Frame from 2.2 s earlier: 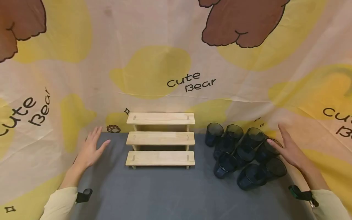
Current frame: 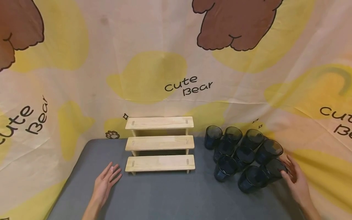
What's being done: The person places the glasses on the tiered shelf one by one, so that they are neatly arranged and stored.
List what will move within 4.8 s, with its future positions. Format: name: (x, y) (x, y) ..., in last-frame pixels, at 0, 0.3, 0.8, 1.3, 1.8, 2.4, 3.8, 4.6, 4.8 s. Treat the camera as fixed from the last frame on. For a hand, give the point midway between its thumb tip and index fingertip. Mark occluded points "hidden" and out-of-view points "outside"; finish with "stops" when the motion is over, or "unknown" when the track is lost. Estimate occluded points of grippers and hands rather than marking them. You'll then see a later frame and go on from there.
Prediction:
dark blue-grey glass tumbler: (273, 170) (273, 170) (273, 170) (273, 171) (273, 170) (274, 171) (287, 165) (284, 154) (280, 149)
left hand: (110, 165) (117, 165) (125, 166) stops
right hand: (282, 163) (277, 166) (274, 169) (271, 170) (273, 169) (272, 169) (286, 164) (284, 151) (280, 148)

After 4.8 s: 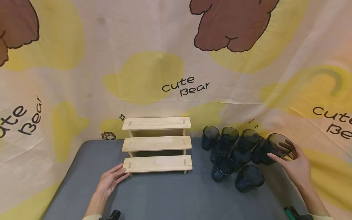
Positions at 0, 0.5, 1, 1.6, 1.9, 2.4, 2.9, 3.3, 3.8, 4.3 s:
dark blue-grey glass tumbler: (276, 149) (265, 141) (250, 135) (232, 125) (223, 123) (211, 121) (200, 124) (190, 125) (176, 122) (163, 119)
right hand: (276, 147) (264, 140) (250, 132) (231, 122) (222, 119) (211, 119) (198, 121) (188, 122) (175, 119) (160, 116)

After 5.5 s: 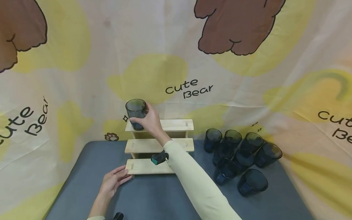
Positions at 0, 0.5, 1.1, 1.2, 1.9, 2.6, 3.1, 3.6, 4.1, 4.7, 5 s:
right hand: (134, 110) (134, 110) (147, 109) (149, 109) (168, 120) (191, 129) (203, 138) (219, 145) (234, 152) (256, 164) (257, 170)

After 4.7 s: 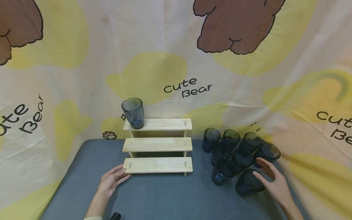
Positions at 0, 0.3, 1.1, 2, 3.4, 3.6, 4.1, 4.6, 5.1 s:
dark blue-grey glass tumbler: (250, 182) (250, 182) (250, 182) (250, 183) (260, 177) (260, 174) (261, 169) (265, 165) (258, 158)
right hand: (254, 165) (255, 170) (252, 180) (252, 180) (263, 170) (264, 167) (267, 163) (270, 159) (261, 152)

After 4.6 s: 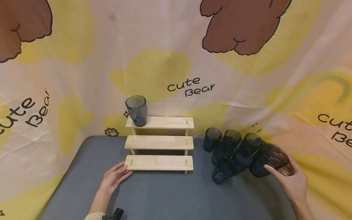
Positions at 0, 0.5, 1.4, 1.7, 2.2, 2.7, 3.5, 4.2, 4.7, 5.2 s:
dark blue-grey glass tumbler: (268, 162) (261, 154) (234, 144) (226, 143) (213, 140) (204, 135) (189, 122) (176, 115) (168, 111) (164, 111)
right hand: (271, 159) (262, 152) (236, 141) (228, 140) (214, 136) (204, 131) (188, 117) (175, 111) (167, 105) (163, 105)

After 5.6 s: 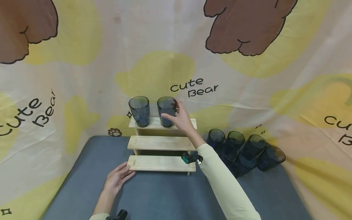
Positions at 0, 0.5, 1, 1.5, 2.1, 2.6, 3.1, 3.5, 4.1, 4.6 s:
right hand: (166, 105) (173, 107) (187, 115) (202, 125) (224, 138) (240, 146) (248, 152) (247, 158) (247, 161) (246, 163)

